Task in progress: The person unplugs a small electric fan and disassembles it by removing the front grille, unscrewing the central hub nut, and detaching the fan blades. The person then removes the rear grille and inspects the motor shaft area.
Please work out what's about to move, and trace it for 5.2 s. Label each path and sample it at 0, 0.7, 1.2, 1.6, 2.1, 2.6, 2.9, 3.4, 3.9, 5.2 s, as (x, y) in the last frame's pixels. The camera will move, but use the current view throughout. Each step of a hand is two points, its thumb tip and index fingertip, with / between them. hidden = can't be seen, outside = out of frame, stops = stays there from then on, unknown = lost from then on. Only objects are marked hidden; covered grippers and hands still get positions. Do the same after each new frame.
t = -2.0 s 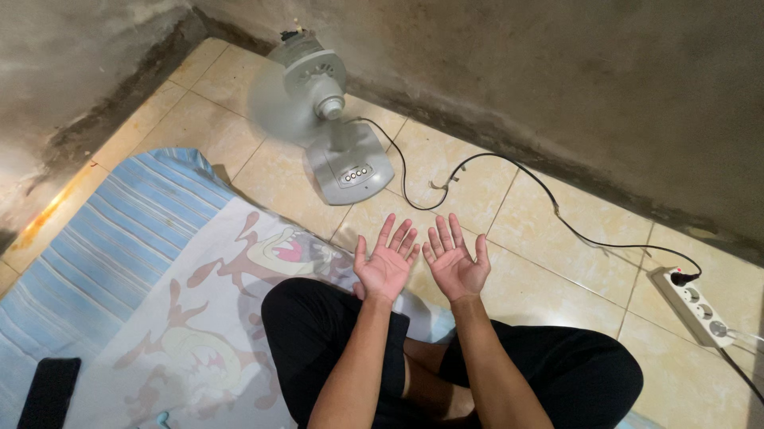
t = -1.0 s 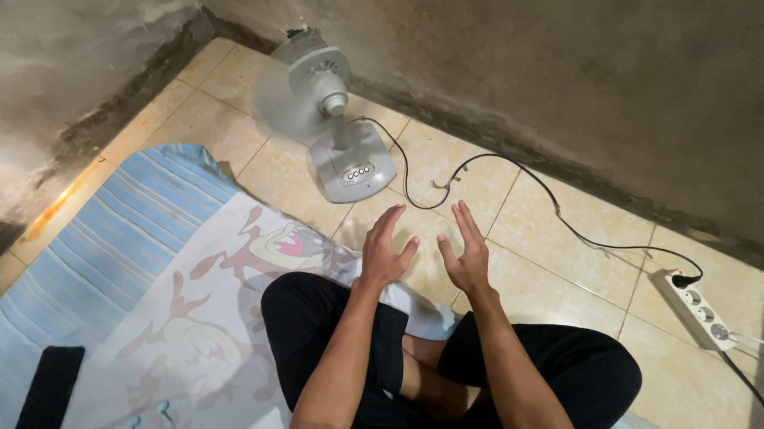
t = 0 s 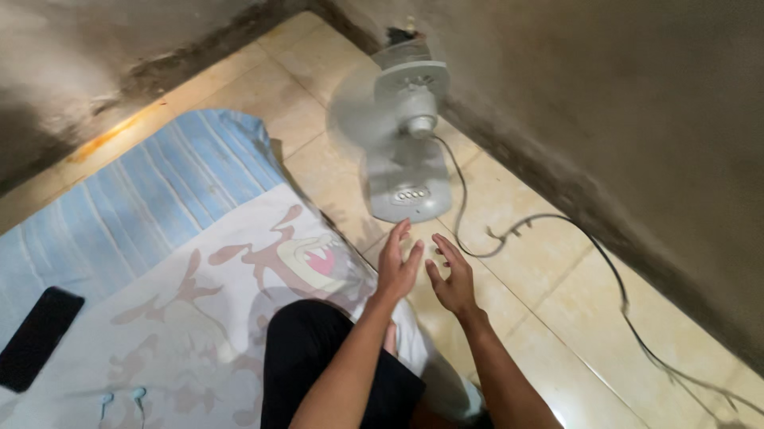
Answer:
left hand: (421, 243)/(407, 220) (423, 231)/(397, 207) (425, 243)/(396, 215) (428, 244)/(397, 213) (428, 247)/(399, 215) (429, 253)/(400, 218) (431, 255)/(403, 220) (402, 243)/(399, 218) (432, 261)/(434, 232) (639, 335)/(645, 304)
right hand: (427, 262)/(435, 233) (415, 247)/(415, 206) (417, 233)/(411, 196) (413, 236)/(411, 196) (414, 241)/(411, 201) (420, 244)/(415, 205) (420, 253)/(416, 211) (447, 238)/(458, 214) (477, 271)/(482, 240) (687, 369)/(676, 330)

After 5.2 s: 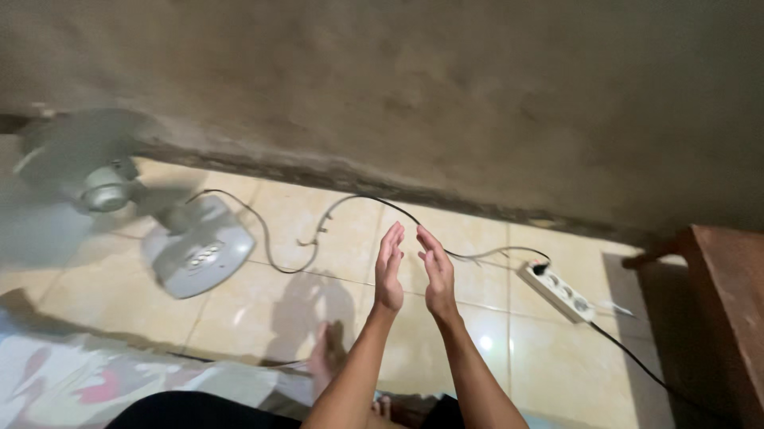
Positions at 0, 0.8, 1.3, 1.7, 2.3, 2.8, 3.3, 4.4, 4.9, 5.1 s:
black power plug with cord: (540, 268) (540, 268) (540, 268) (540, 268) (528, 259) (529, 266) (525, 267) (528, 259) (502, 266) (488, 278)
white power strip: (561, 292) (561, 292) (561, 292) (561, 292) (550, 276) (550, 286) (546, 290) stops
left hand: (396, 248)/(398, 225) (512, 232)/(512, 214) (524, 242)/(524, 228) (512, 258)/(508, 246) (522, 284)/(513, 260) (526, 275)/(523, 247) (520, 263)/(529, 250) (533, 272)/(528, 244) (506, 270)/(508, 258) (495, 277)/(496, 268)
right hand: (430, 251)/(422, 230) (545, 246)/(539, 228) (554, 254)/(562, 243) (531, 262)/(534, 246) (539, 260)/(547, 250) (534, 265)/(541, 261) (531, 266)/(537, 264) (532, 257)/(538, 257) (510, 265)/(507, 260) (499, 272)/(497, 273)

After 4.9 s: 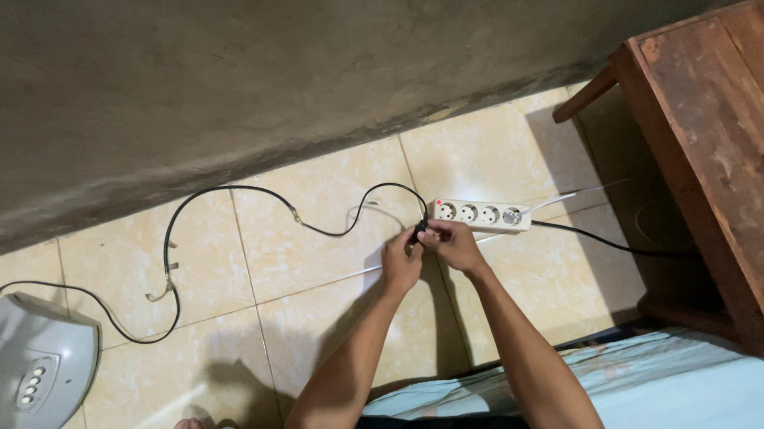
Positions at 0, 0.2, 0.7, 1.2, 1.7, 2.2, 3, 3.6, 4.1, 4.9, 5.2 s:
black power plug with cord: (419, 230) (410, 246) (405, 259) (416, 255) (430, 282) stops
left hand: (419, 243)/(416, 225) (412, 252)/(410, 239) (412, 260)/(405, 259) (402, 261)/(386, 257) (371, 264)/(369, 244) (294, 307)/(294, 276) (64, 416)/(68, 372) outside outside outside outside
right hand: (420, 235)/(417, 227) (414, 244)/(414, 242) (411, 249)/(416, 253) (425, 242)/(430, 253) (426, 231)/(416, 227) (373, 257)/(364, 250) (148, 342)/(145, 328) outside outside outside outside

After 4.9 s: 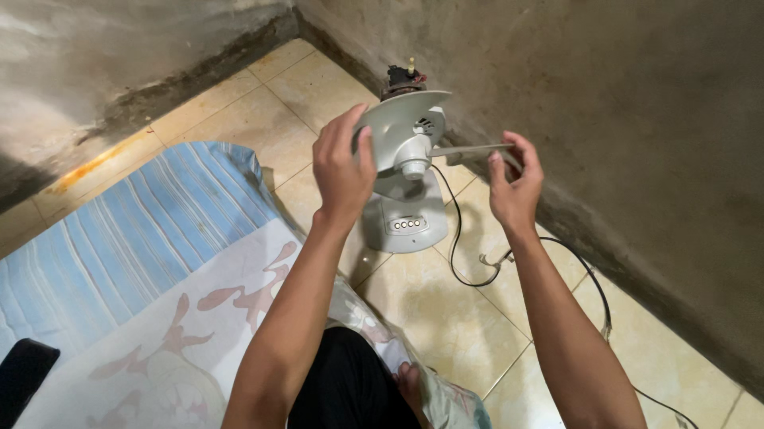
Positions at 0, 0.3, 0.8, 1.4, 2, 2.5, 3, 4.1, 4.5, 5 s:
grey electric table fan: (406, 169) (406, 169) (406, 169) (411, 171) (410, 169) (407, 172) (410, 182) (433, 247) (453, 270) (456, 291)
grey three-blade fan propeller: (411, 150) (414, 151) (415, 153) (420, 148) (416, 135) (409, 121) (408, 132) (409, 168) (420, 196) (433, 226)
round grey hub nut: (413, 169) (413, 169) (413, 169) (413, 169) (416, 145) (408, 127) (406, 137) (418, 169) (433, 198) (454, 237)
left hand: (367, 130)/(362, 105) (345, 151)/(337, 138) (400, 168)/(381, 126) (420, 143)/(407, 100) (408, 126)/(400, 93) (392, 103)/(388, 98) (391, 113)/(383, 96) (381, 155)/(371, 139) (392, 196)/(378, 165) (409, 236)/(393, 199)
right hand: (491, 155)/(502, 133) (491, 140)/(506, 114) (480, 135)/(498, 100) (497, 156)/(515, 132) (485, 209)/(484, 204) (440, 242)/(431, 244) (433, 248)/(423, 252) (499, 301)/(518, 301) (535, 335)/(563, 339) (558, 366)/(587, 369)

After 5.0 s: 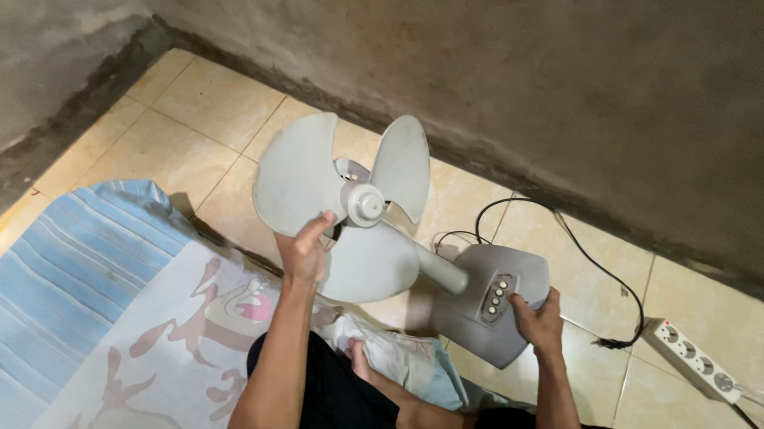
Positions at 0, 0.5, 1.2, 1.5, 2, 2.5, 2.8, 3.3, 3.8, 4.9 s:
grey electric table fan: (412, 254) (436, 267) (441, 280) (435, 277) stops
grey three-blade fan propeller: (356, 200) (393, 217) (393, 225) stops
round grey hub nut: (369, 206) (404, 220) (406, 227) (402, 232) (404, 232) stops
left hand: (328, 218)/(303, 185) (360, 235)/(350, 196) (365, 246)/(358, 211) (365, 249)/(355, 215) (350, 236)/(363, 216) (356, 248)/(359, 226) (352, 254)/(353, 225) (343, 250)/(346, 217) (349, 258)/(350, 221) (356, 273)/(353, 227)
right hand: (512, 294)/(539, 289) (533, 307)/(565, 303) (441, 253)/(451, 228) (393, 241)/(409, 215) (392, 242)/(410, 218) (395, 244)/(412, 218) (395, 248)/(407, 221) (395, 255)/(403, 225) (396, 249)/(408, 222) (398, 235)/(411, 227)

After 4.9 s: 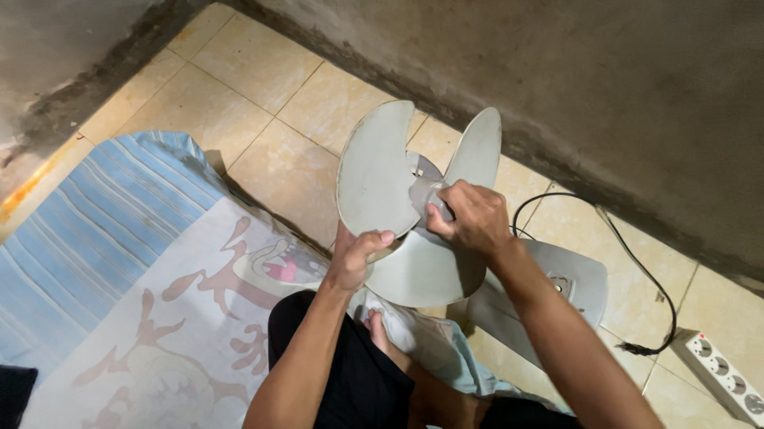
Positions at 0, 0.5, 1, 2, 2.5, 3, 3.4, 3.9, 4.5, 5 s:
left hand: (386, 237)/(385, 192) (385, 242)/(386, 198) (373, 241)/(375, 204) (383, 249)/(390, 215) (388, 251)/(391, 217) (378, 231)/(371, 187) (381, 237)/(381, 191) (383, 256)/(381, 183) (353, 272)/(366, 215) (350, 273)/(370, 206)
right hand: (430, 205)/(445, 198) (437, 192)/(446, 194) (416, 204)/(439, 196) (435, 196)/(444, 202) (448, 189)/(453, 202) (433, 214)/(445, 182) (436, 227)/(439, 189) (441, 218)/(451, 184) (434, 227)/(445, 192) (433, 226)/(445, 194)

